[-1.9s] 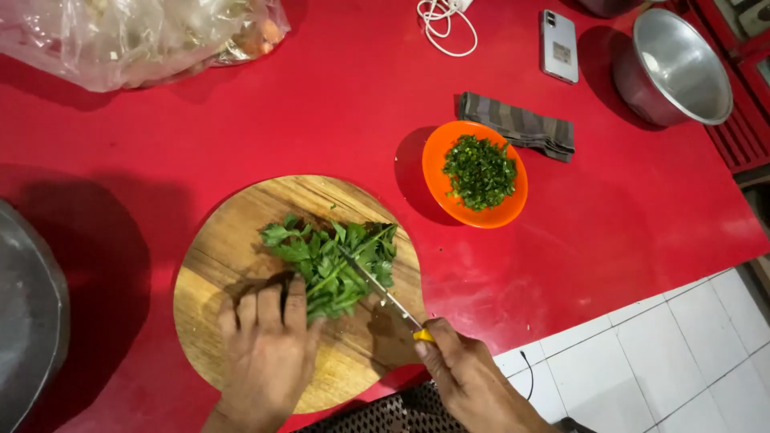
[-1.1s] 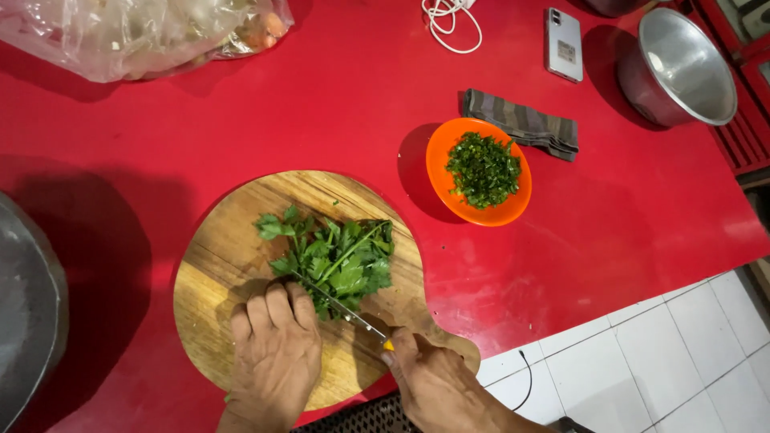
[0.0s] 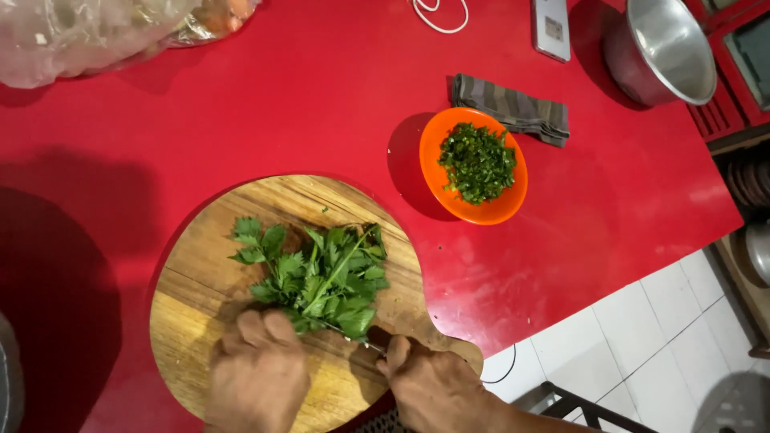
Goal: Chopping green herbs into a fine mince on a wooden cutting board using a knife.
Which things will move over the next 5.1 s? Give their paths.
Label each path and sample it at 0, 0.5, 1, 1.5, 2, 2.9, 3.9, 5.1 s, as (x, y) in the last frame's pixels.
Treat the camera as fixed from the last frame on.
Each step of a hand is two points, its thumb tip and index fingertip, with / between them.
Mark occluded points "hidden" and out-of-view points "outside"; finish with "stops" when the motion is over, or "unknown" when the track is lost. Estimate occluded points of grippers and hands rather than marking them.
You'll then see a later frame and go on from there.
yellow-handled knife: (357, 340) (412, 345) (385, 298) (379, 297) (378, 310) (362, 301) (411, 266) (416, 268)
bunch of leafy green herbs: (315, 274) (328, 275) (331, 268) (334, 264) (330, 268) (238, 296) (360, 263) (326, 260)
left hand: (265, 336)/(273, 345) (329, 285)/(278, 287) (341, 325)/(297, 274) (323, 308)/(303, 290) (312, 308)/(288, 298) (221, 306)/(190, 318) (336, 352)/(327, 319) (325, 248)/(327, 210)
right hand: (385, 362)/(407, 362) (440, 378)/(453, 361) (416, 338)/(423, 339) (394, 327)/(394, 321) (423, 341)/(419, 342) (382, 331)/(391, 320) (449, 305)/(447, 318) (439, 304)/(449, 305)

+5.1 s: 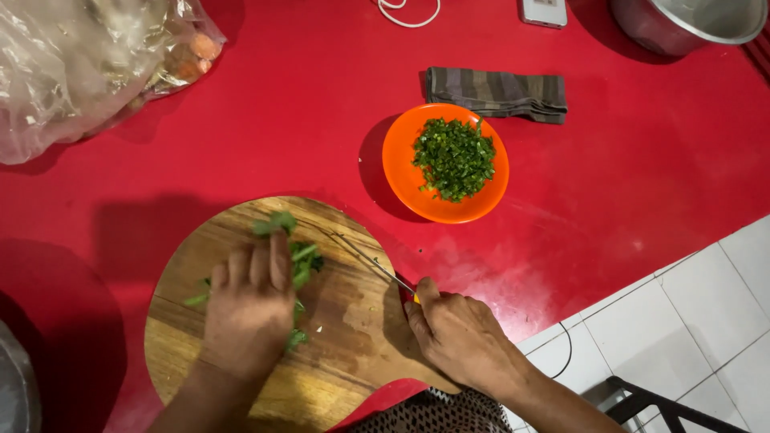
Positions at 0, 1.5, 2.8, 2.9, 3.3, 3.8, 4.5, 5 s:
bunch of leafy green herbs: (277, 277) (294, 282) (304, 299) (297, 295) (290, 279) (289, 280) (289, 289) (289, 287)
left hand: (277, 265)/(272, 229) (325, 315)/(285, 262) (385, 325)/(311, 264) (355, 293)/(313, 265) (325, 272)/(302, 232) (321, 272)/(316, 248) (331, 298)/(335, 272) (324, 297)/(324, 273)
right hand: (411, 308)/(426, 308) (423, 320)/(429, 317) (415, 322)/(419, 319) (413, 322)/(420, 321) (411, 318)/(419, 316) (407, 312)/(419, 316) (418, 306)/(423, 302) (423, 304)/(431, 287)

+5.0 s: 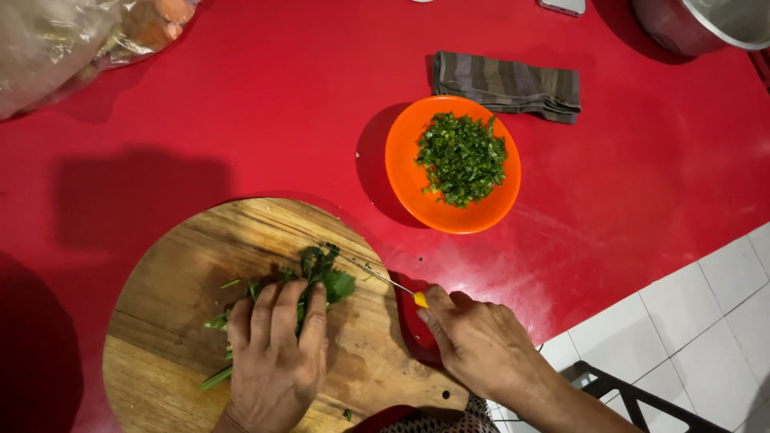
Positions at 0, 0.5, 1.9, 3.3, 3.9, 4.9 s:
yellow-handled knife: (385, 279) (383, 291) (381, 292) (383, 276) (375, 292) (366, 299)
bunch of leafy green herbs: (280, 303) (283, 306) (277, 306) (265, 292) (267, 312) (260, 315)
left hand: (321, 316)/(321, 287) (322, 317)/(326, 294) (326, 337)/(321, 297) (270, 295)/(274, 261) (300, 317)/(300, 280) (322, 311)/(287, 277)
right hand: (426, 318)/(433, 297) (422, 327)/(422, 294) (450, 332)/(440, 308) (418, 328)/(429, 327) (404, 346)/(416, 337) (393, 351)/(411, 339)

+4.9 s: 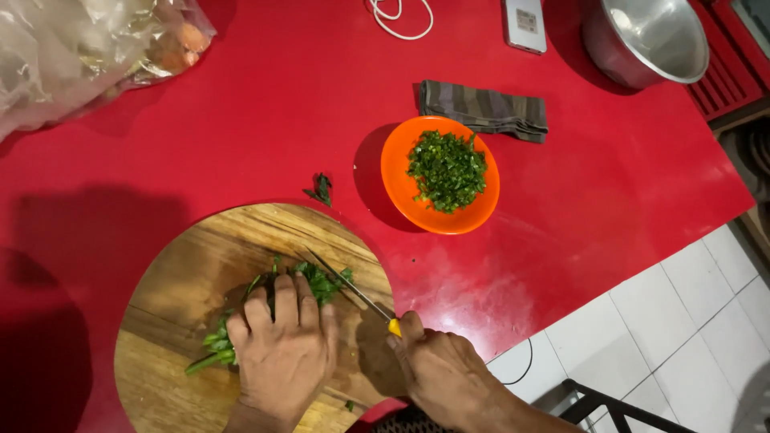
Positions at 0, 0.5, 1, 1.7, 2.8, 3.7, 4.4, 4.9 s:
yellow-handled knife: (365, 298) (343, 296) (356, 311) (358, 308) (353, 302) (354, 312) (336, 317) (340, 319)
bunch of leafy green herbs: (271, 307) (259, 314) (257, 316) (259, 317) (263, 317) (253, 319) stops
left hand: (327, 303)/(295, 272) (314, 304)/(297, 275) (310, 297)/(295, 282) (300, 295)/(296, 296) (334, 368)/(307, 296) (301, 300)/(294, 293) (297, 296)/(289, 289) (300, 323)/(295, 299)
right hand: (392, 346)/(407, 336) (358, 349)/(363, 330) (383, 359)/(397, 346) (401, 361)/(402, 347) (388, 347)/(404, 359) (386, 364)/(395, 347) (354, 372)/(357, 352) (365, 365)/(386, 348)

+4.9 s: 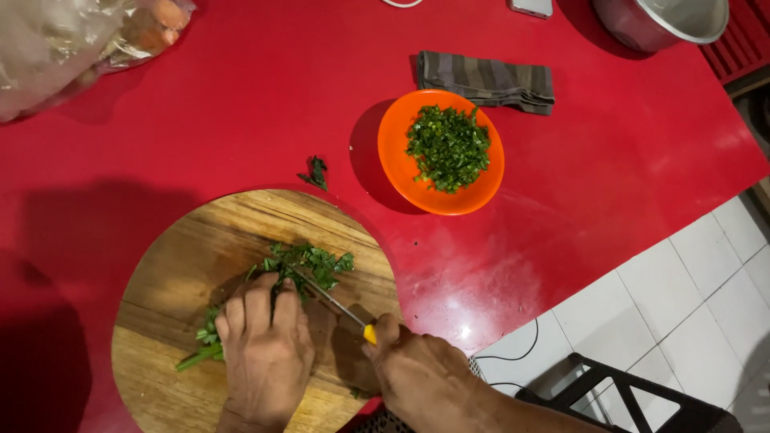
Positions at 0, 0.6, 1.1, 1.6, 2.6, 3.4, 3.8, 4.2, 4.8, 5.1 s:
yellow-handled knife: (339, 307) (329, 308) (335, 305) (307, 301) (337, 285) (336, 302) (332, 309) (336, 309) (333, 312) (330, 311)
left hand: (297, 313)/(290, 289) (282, 304)/(285, 285) (286, 306)/(276, 283) (285, 309)/(280, 300) (312, 315)/(294, 278) (293, 309)/(290, 272) (287, 303)/(285, 274) (284, 301)/(277, 273) (280, 301)/(278, 279) (282, 303)/(281, 287)
right hand: (366, 353)/(388, 334) (382, 352)/(357, 319) (364, 350)/(381, 345) (339, 340)/(355, 352) (400, 345)/(390, 322) (368, 353)/(383, 350) (361, 357)/(380, 351) (365, 353)/(373, 344) (362, 359)/(381, 357) (360, 356)/(383, 353)

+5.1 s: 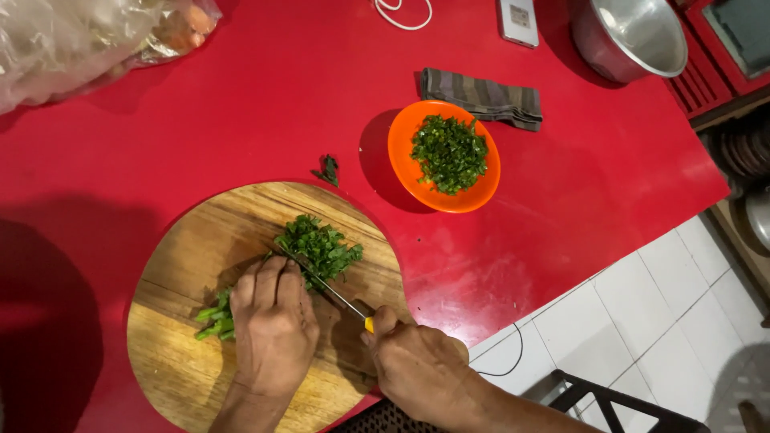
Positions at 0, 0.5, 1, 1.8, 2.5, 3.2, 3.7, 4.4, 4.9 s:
yellow-handled knife: (338, 296) (347, 301) (346, 290) (325, 300) (341, 304) (351, 295) (326, 303) (330, 305) (333, 315)
bunch of leafy green herbs: (253, 296) (253, 295) (257, 298) (254, 296) (258, 305) (262, 307) (261, 308) (254, 310) (253, 312)
left hand: (295, 285)/(296, 268) (294, 281)/(291, 266) (294, 284)/(296, 265) (295, 279)/(292, 271) (310, 289)/(293, 274) (289, 315)/(295, 276) (295, 306)/(292, 281) (291, 307)/(295, 288) (293, 314)/(292, 291)
right hand: (366, 339)/(388, 338) (395, 351)/(385, 336) (370, 335)/(381, 337) (371, 347)/(366, 343) (376, 345)/(388, 351) (384, 345)/(390, 337) (372, 362)/(379, 345) (366, 358)/(379, 334) (359, 348)/(388, 347)

